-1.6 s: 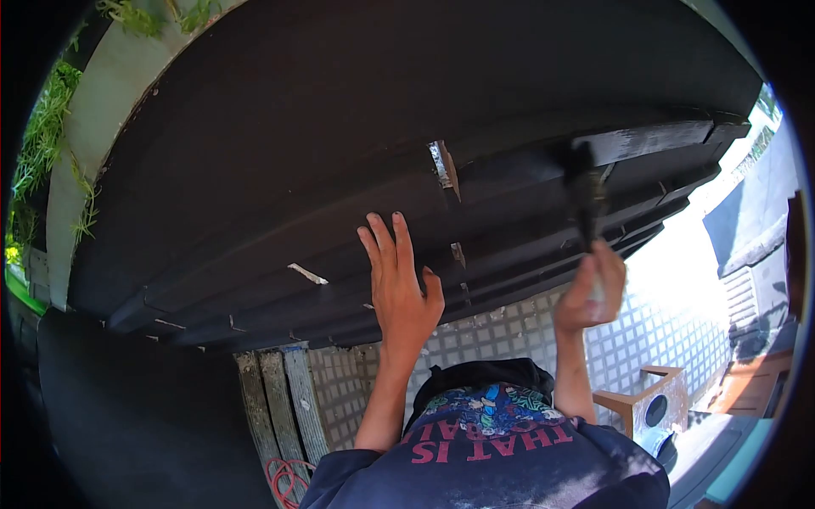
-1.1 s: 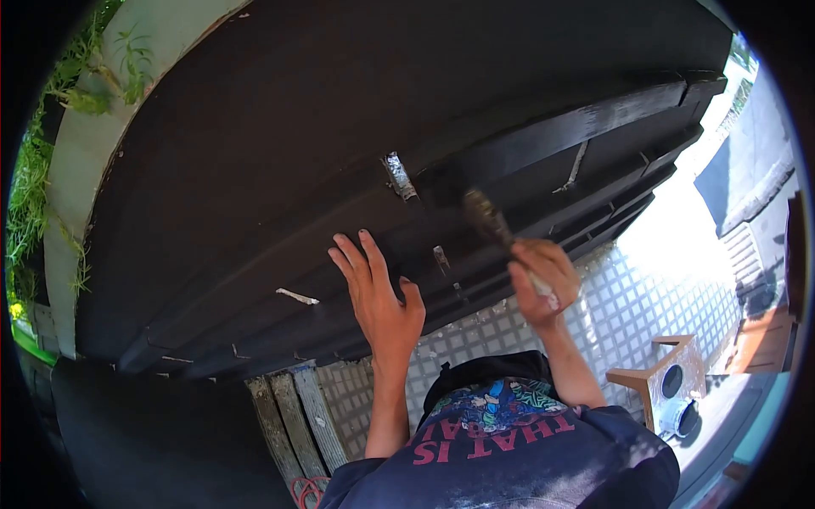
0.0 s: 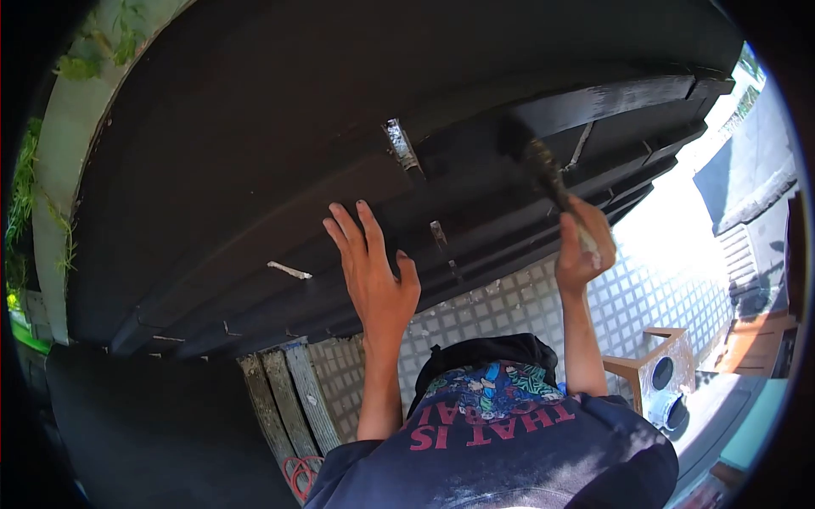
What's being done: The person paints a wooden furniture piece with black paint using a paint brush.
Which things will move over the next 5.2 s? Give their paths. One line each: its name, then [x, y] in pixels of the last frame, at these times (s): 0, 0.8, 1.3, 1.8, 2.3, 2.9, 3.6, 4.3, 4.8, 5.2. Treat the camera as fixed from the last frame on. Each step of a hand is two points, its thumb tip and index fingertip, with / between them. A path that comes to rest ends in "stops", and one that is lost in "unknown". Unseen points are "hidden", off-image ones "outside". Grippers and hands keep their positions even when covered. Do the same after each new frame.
paint brush with red-tipped handle: [555, 186] [499, 213] [507, 214] [544, 202] [473, 236] [469, 226] [462, 243] [477, 252] [482, 244] [519, 234]
right hand: [565, 212]/[574, 200] [519, 239]/[523, 227] [513, 241]/[521, 228] [554, 229]/[562, 219] [487, 262]/[491, 250] [472, 257]/[475, 243] [467, 271]/[460, 256] [483, 285]/[477, 268] [487, 280]/[485, 262] [529, 264]/[537, 246]

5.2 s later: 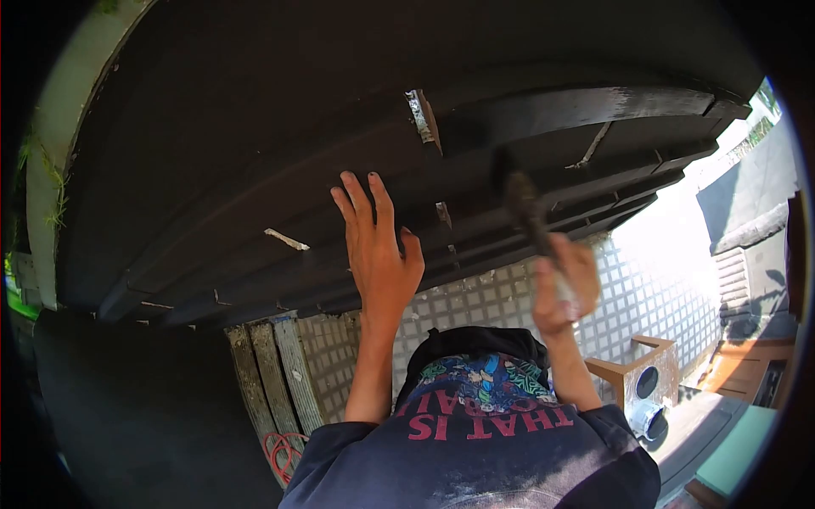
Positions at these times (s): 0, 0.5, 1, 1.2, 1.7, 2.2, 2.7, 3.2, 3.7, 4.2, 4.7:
paint brush with red-tipped handle: [534, 223] [485, 211] [614, 156] [665, 150] [503, 207] [650, 158] [534, 210] [617, 290] [649, 241] [645, 170] [680, 146]
right hand: [541, 254]/[552, 237] [489, 247]/[494, 227] [628, 181]/[631, 169] [679, 173]/[680, 162] [514, 233]/[522, 212] [664, 182]/[666, 173] [549, 231]/[559, 216] [634, 305]/[627, 299] [662, 255]/[658, 244] [649, 188]/[650, 166] [688, 155]/[686, 148]

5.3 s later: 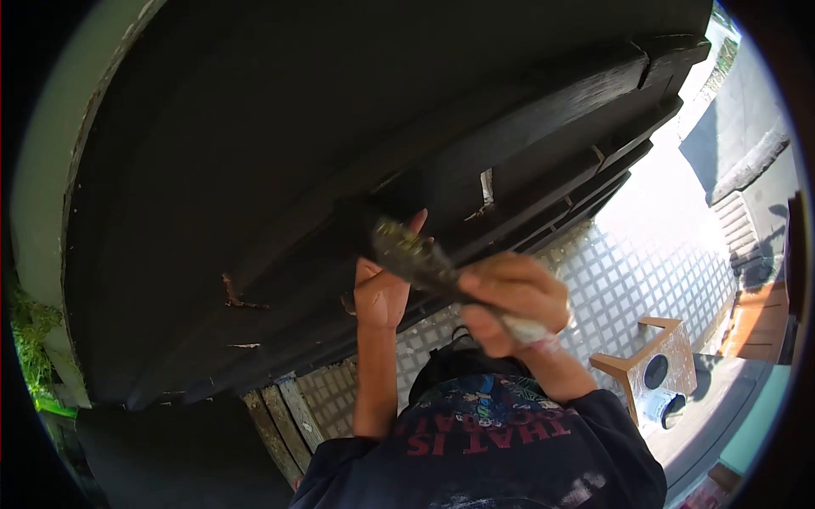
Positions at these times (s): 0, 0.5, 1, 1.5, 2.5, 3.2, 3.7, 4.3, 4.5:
paint brush with red-tipped handle: [443, 280] [550, 186] [584, 188] [481, 225] [553, 207] [539, 209] [452, 263] [511, 232] [601, 203]
right hand: [459, 299]/[467, 280] [549, 225]/[557, 217] [592, 216]/[596, 195] [488, 268]/[498, 260] [570, 245]/[568, 223] [531, 238]/[548, 225] [470, 302]/[473, 278] [524, 255]/[531, 241] [600, 230]/[606, 215]

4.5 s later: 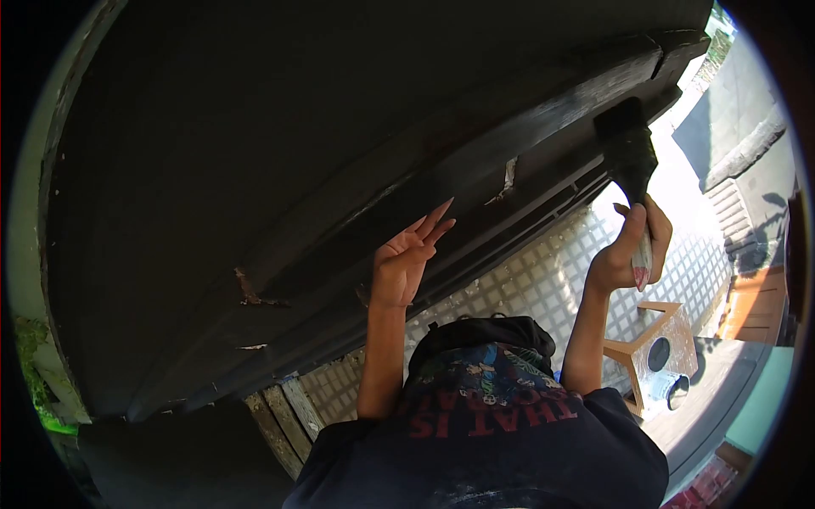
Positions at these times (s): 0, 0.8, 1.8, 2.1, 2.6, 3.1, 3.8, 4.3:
paint brush with red-tipped handle: [634, 185] [626, 148] [624, 140] [680, 168] [626, 360] [692, 251] [631, 177] [641, 135]
left hand: [430, 254]/[430, 209] [432, 255]/[433, 208] [452, 245]/[455, 185] [464, 263]/[471, 198] [582, 273]/[593, 252] [688, 268]/[697, 244] [640, 176]/[621, 161] [643, 132]/[633, 135]
right hand: [635, 210]/[638, 196] [638, 173]/[643, 164] [643, 160]/[644, 145] [691, 190]/[690, 185] [633, 365]/[631, 362] [694, 255]/[693, 251] [661, 188]/[656, 168] [653, 115]/[648, 113]

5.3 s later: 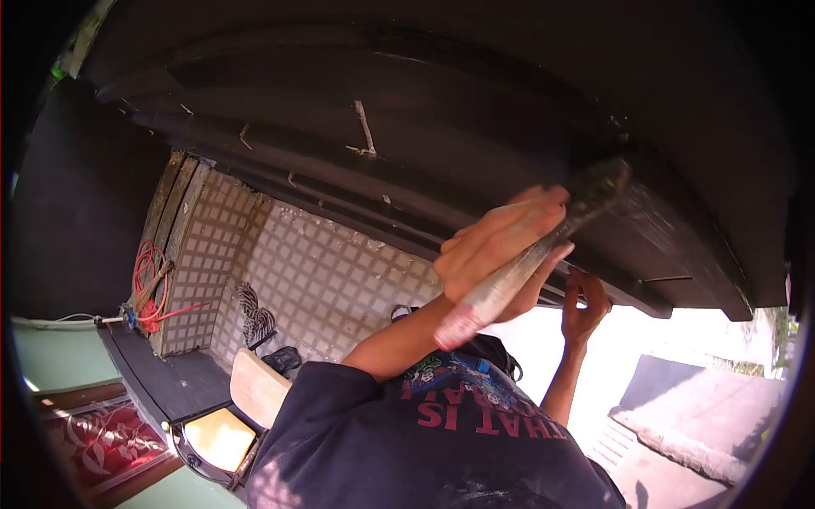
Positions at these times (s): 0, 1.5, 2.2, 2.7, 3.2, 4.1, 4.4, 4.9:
paint brush with red-tipped handle: [550, 232] [502, 206] [331, 155] [549, 109] [313, 10] outside [226, 20] [479, 273]
left hand: [568, 244]/[558, 206] [506, 214]/[495, 192] [328, 158]/[322, 152] [508, 92]/[539, 70] outside/[315, 2] outside [236, 18]/[229, 9] [483, 278]/[480, 266]
right hand: [575, 280]/[573, 268] [597, 247]/[599, 233] [599, 238]/[600, 223] [599, 238]/[599, 223] [597, 239]/[597, 224] [599, 240]/[597, 224] [596, 247]/[596, 233] [475, 311]/[488, 265]

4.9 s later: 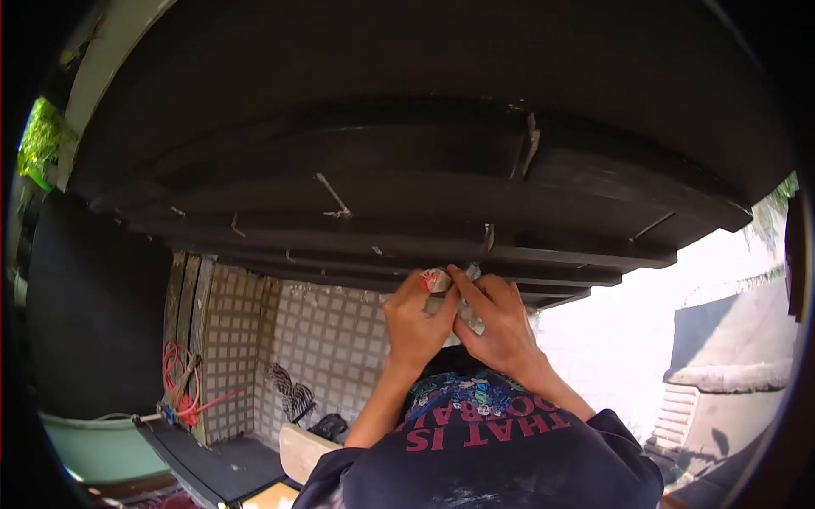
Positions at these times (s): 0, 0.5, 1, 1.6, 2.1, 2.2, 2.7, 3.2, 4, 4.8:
paint brush with red-tipped handle: [452, 282] [532, 274] [701, 250] [699, 262] [645, 252] [677, 249] [636, 246] [684, 257] [650, 295] hidden
left hand: [457, 286]/[451, 277] [488, 281]/[478, 253] [402, 238]/[402, 216] [392, 227]/[389, 201] [404, 221]/[401, 196] [403, 221]/[401, 195] [411, 225]/[408, 199] [398, 239]/[397, 214] [424, 267]/[429, 253] [390, 429]/[390, 428]
right hand: [462, 318]/[456, 273] [529, 278]/[542, 273] [693, 251]/[712, 235] [704, 257]/[709, 254] [633, 241]/[653, 235] [676, 244]/[684, 243] [628, 239]/[643, 231] [682, 240]/[695, 241] [658, 294]/[659, 291] [535, 327]/[538, 329]

